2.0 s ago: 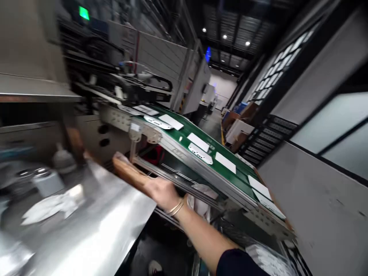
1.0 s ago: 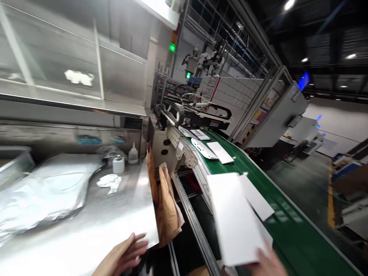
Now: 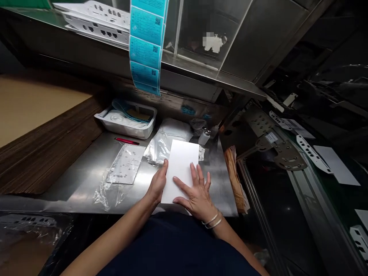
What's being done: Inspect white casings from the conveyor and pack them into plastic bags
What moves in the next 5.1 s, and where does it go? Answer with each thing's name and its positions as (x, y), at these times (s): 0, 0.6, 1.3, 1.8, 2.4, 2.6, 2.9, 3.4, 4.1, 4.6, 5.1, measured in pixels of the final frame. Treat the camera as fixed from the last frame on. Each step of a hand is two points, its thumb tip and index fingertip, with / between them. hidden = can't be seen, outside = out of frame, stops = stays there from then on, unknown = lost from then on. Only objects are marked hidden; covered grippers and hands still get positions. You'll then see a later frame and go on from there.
white plastic casing: (181, 171) (181, 156) (196, 151) (190, 149) (194, 154) (200, 151) (198, 154) (193, 159) (180, 161) (154, 159) (163, 162)
left hand: (168, 161)/(176, 164) (165, 153)/(172, 157) (197, 182)/(185, 156) (177, 155)/(180, 156) (179, 154)/(183, 162) (173, 158)/(173, 161) (173, 159)/(172, 155) (186, 180)/(176, 158) (174, 181)/(167, 159) (136, 170)/(164, 163) (137, 180)/(173, 175)
right hand: (174, 198)/(176, 176) (207, 168)/(206, 173) (200, 162)/(191, 163) (197, 164)/(192, 162) (204, 158)/(199, 158) (197, 164)/(193, 166) (190, 168)/(186, 170) (194, 157)/(191, 161) (210, 149)/(211, 150) (178, 140)/(175, 140) (170, 133)/(168, 138)

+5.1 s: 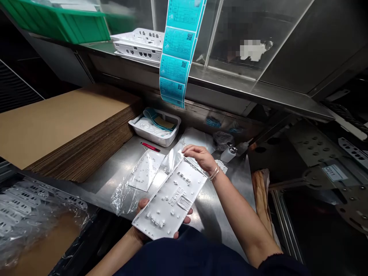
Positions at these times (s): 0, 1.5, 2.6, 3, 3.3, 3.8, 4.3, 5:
white plastic casing: (171, 199) (146, 172) (165, 161) (161, 161) (159, 161) (141, 166) (171, 165) (178, 166)
left hand: (146, 202)/(185, 200) (121, 176)/(147, 160) (144, 165)/(169, 152) (143, 168)/(162, 153) (143, 171)/(161, 152) (128, 171)/(142, 157) (166, 165)/(174, 161) (169, 164)/(181, 162)
right hand: (189, 151)/(187, 155) (226, 170)/(225, 168) (236, 149)/(235, 148) (178, 169)/(174, 163) (175, 172)/(172, 175) (220, 165)/(220, 167) (193, 164)/(193, 167) (200, 158)/(200, 159)

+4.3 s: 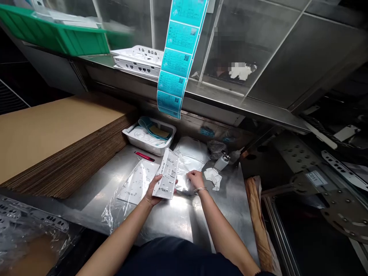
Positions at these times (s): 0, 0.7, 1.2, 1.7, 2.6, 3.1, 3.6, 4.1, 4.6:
white plastic casing: (167, 174) (173, 175) (176, 174) (178, 198) (200, 227) (215, 218) (226, 212) stops
white plastic casing: hidden hidden hidden hidden outside outside hidden (194, 221) (188, 192)
clear plastic bag: (185, 173) (190, 171) (190, 178) (183, 169) (195, 247) (212, 238) (224, 232) stops
left hand: (162, 175)/(170, 171) (165, 174)/(177, 171) (164, 175)/(180, 170) (168, 212)/(173, 183) (191, 204)/(206, 213) unknown
right hand: (189, 173)/(189, 176) (196, 167)/(196, 168) (191, 172)/(192, 175) (199, 165)/(195, 166) outside unknown

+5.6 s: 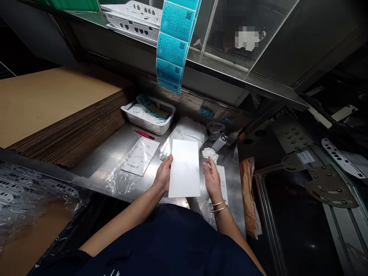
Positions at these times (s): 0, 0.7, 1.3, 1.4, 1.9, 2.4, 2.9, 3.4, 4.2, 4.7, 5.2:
white plastic casing: (185, 168) (199, 181) (201, 180) (200, 179) (200, 172) (191, 182) (199, 169) (196, 177) (183, 183) (155, 160) (152, 161)
left hand: (174, 156)/(177, 155) (198, 226)/(201, 171) (199, 224)/(201, 173) (200, 222)/(201, 172) (195, 190)/(190, 163) (183, 165)/(188, 162) (196, 164)/(191, 152) (169, 160)/(169, 156) (187, 193)/(182, 164) (133, 157)/(161, 149) (130, 159)/(161, 151)
right hand: (204, 164)/(208, 156) (208, 161)/(197, 157) (206, 163)/(196, 161) (208, 163)/(198, 161) (205, 170)/(207, 163) (207, 167)/(203, 165) (216, 167)/(208, 165) (210, 167)/(208, 165) (191, 168)/(195, 166) (181, 163)/(182, 160) (179, 157)/(182, 161)

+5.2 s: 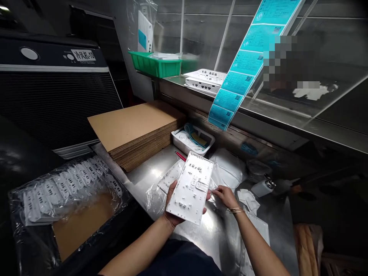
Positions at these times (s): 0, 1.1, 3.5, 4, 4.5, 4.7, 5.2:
white plastic casing: (190, 187) (196, 185) hidden hidden (179, 179) stops
white plastic casing: hidden hidden hidden hidden hidden (259, 224) (218, 203)
clear plastic bag: (215, 182) (220, 186) hidden hidden (171, 190) stops
right hand: (214, 190)/(216, 195) (230, 173)/(226, 177) unknown

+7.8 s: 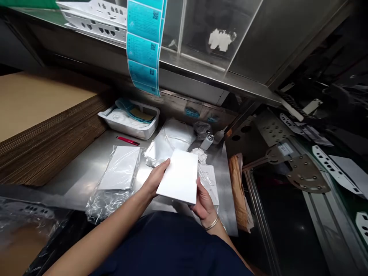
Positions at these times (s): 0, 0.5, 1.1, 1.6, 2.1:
white plastic casing: (179, 176) (179, 177) (184, 180) (178, 185) (150, 169)
left hand: (172, 161)/(176, 162) (171, 165)/(177, 169) (162, 171)/(161, 167) (178, 182)/(175, 161) (139, 162)/(163, 155)
right hand: (197, 177)/(185, 177) (196, 175)/(190, 174) (184, 186)/(179, 186) (174, 194)/(170, 195) (199, 157)/(199, 155)

